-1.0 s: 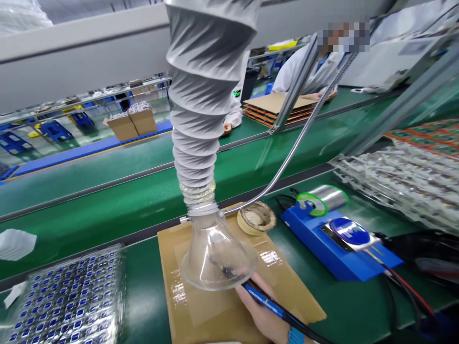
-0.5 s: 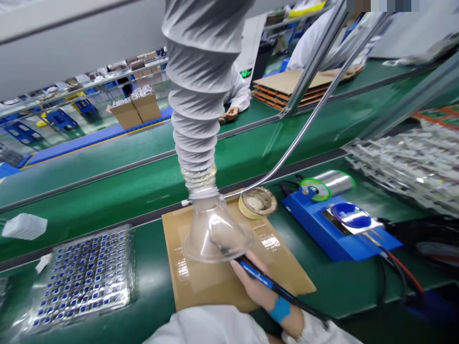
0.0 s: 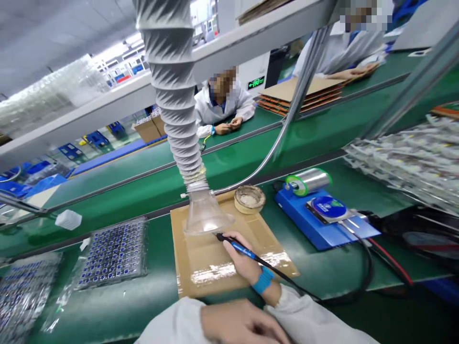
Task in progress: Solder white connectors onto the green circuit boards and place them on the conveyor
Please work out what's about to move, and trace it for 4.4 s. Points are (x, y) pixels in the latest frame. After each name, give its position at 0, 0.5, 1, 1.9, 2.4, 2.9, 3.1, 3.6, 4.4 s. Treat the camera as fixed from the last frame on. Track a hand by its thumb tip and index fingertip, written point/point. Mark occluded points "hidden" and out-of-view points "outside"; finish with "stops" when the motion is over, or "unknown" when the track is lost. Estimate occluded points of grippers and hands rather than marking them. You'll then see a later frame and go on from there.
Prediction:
blue and black soldering iron: (242, 249) (250, 248) (250, 250) (252, 252) stops
left hand: outside (180, 219)/(187, 200) (180, 219)/(181, 203) (189, 225)/(190, 224) (187, 235)/(190, 228) (187, 233)/(190, 227) (187, 235)/(191, 228) (198, 236)/(203, 225) (180, 229)/(176, 217)
right hand: (223, 240)/(222, 238) (232, 242)/(231, 240) stops

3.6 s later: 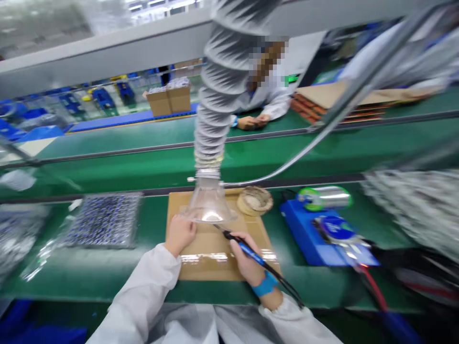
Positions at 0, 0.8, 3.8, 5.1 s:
left hand: (190, 223)/(197, 214) (172, 212)/(170, 200) unknown

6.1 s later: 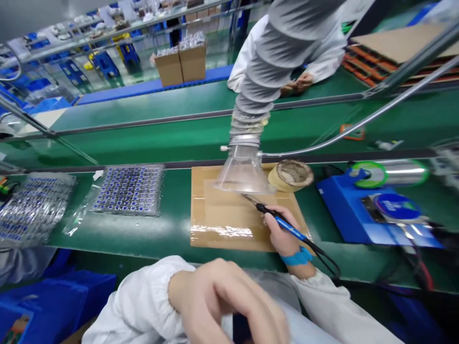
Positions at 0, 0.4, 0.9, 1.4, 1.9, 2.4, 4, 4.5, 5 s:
blue and black soldering iron: (288, 226) (285, 223) (289, 226) (279, 219) (273, 237) (261, 235) (272, 231) (280, 227) (277, 231)
green circuit board with orange frame: (353, 132) (353, 132) (353, 132) (353, 132) (353, 132) (353, 132) (353, 132) (353, 132) (300, 167)
small blue component: hidden hidden hidden hidden (222, 222) (235, 227) (248, 220) (250, 217) (247, 220)
right hand: (265, 212)/(265, 209) (265, 212)/(265, 209) (265, 213)/(267, 210) (266, 210)/(264, 207) (252, 222)/(252, 216) (238, 226)/(241, 217) (256, 216)/(255, 211) (262, 214)/(262, 209) (261, 214)/(261, 209)

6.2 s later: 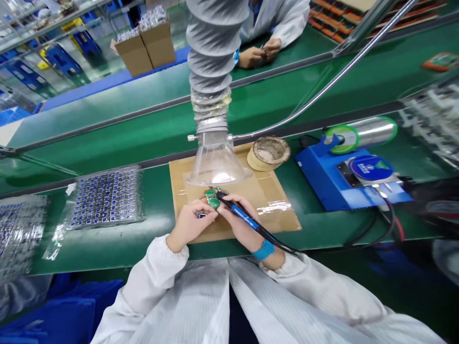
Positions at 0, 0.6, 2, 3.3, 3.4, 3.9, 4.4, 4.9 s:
blue and black soldering iron: (245, 216) (250, 213) (260, 224) (279, 214) (281, 216) (279, 216) (272, 212) (271, 212)
green circuit board with orange frame: (213, 199) (214, 191) (216, 191) (216, 197) (210, 197) (69, 177) stops
small white connector: (207, 218) (207, 218) (207, 218) (207, 218) (203, 209) (73, 187) stops
left hand: (217, 213)/(216, 216) (205, 201)/(205, 206) (202, 202)/(203, 208) (200, 201)/(202, 206) (198, 198)/(199, 200) (172, 174)/(173, 172) (105, 197)/(108, 193) (113, 178)/(114, 179)
right hand: (220, 207)/(224, 201) (228, 201)/(230, 192) (234, 213)/(234, 211) (253, 204)/(253, 203) (254, 204)/(254, 204) (251, 206)/(252, 205) (247, 204)/(250, 204) (245, 203)/(247, 201)

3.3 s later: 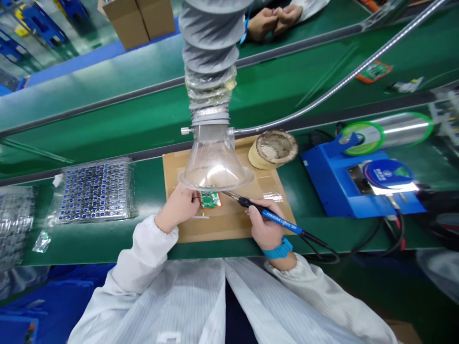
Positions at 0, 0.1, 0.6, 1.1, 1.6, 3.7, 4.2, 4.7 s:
green circuit board with orange frame: (210, 199) (204, 199) (43, 175) stops
small white connector: (201, 217) (197, 208) (50, 185) stops
left hand: (194, 199)/(196, 205) (192, 196)/(192, 198) (165, 170)/(166, 166) (93, 192)/(97, 186) (101, 171)/(103, 172) (220, 220)/(217, 214) unknown

